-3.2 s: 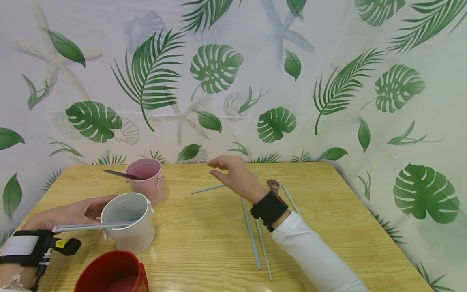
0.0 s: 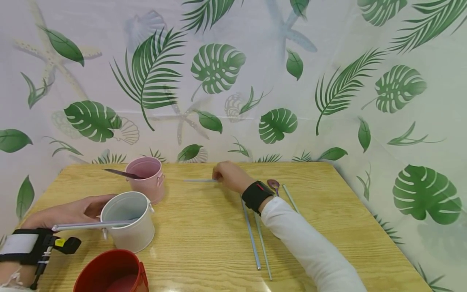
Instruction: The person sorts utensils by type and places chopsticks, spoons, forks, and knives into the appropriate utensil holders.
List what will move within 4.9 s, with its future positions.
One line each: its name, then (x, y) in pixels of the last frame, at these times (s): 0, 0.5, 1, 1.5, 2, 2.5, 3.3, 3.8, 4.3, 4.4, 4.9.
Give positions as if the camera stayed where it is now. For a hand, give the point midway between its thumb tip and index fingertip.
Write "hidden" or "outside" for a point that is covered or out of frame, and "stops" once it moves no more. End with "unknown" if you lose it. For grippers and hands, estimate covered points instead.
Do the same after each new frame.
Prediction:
light blue chopstick: (215, 180) (209, 172) (199, 169) (179, 170) (168, 167) (160, 161) (130, 183) (118, 200) (108, 218) (107, 219) (103, 222)
right hand: (224, 177) (219, 171) (210, 169) (197, 173) (187, 170) (179, 167) (151, 187) (142, 201) (140, 216) (140, 217) (140, 220)

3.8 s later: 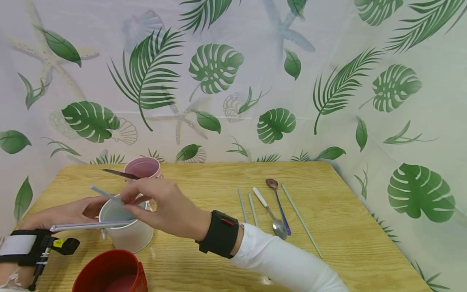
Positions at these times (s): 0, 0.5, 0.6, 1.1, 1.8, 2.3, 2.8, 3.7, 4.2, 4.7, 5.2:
light blue chopstick: (116, 200) (106, 219) (105, 220) (101, 223) (93, 224) stops
right hand: (140, 202) (139, 216) (138, 217) (138, 220) (143, 220) (164, 213) (196, 201) (256, 176) (286, 167) (296, 167) (296, 186)

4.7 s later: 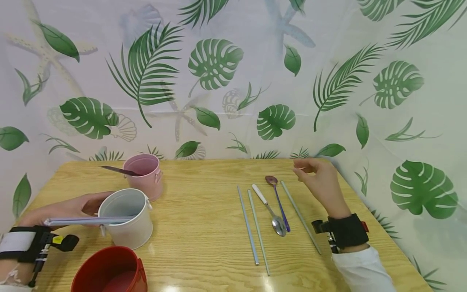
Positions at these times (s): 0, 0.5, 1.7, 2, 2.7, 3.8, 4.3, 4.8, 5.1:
pale green chopstick: (298, 214) (298, 214) (299, 217) (300, 218) (304, 211) (268, 184) (226, 185) (184, 188) (170, 182)
right hand: (295, 164) (295, 183) (295, 201) (295, 201) (298, 192) (269, 176) (231, 179) (196, 184) (185, 181)

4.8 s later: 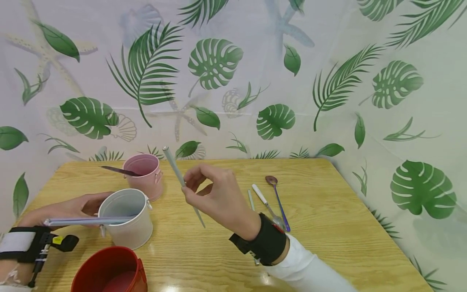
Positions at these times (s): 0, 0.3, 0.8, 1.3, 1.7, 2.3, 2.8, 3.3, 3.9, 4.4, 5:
pale green chopstick: (185, 187) (171, 182) (157, 172) (143, 183) (135, 193) (120, 206) (107, 215) (101, 220) stops
right hand: (197, 184) (186, 180) (174, 174) (161, 181) (154, 190) (141, 205) (134, 213) (129, 217) (137, 212) (168, 201) (209, 184)

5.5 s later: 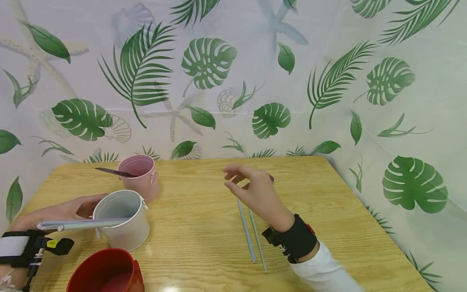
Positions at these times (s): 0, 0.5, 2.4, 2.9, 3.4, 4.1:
right hand: (232, 176) (248, 179) (253, 205) stops

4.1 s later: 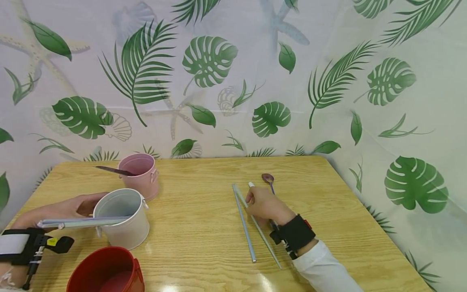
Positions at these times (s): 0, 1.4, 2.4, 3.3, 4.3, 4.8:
pale green chopstick: (255, 223) (210, 201) (157, 181) (132, 202) (113, 219) (106, 223)
right hand: (254, 201) (214, 188) (172, 178) (150, 198) (136, 214) (131, 218)

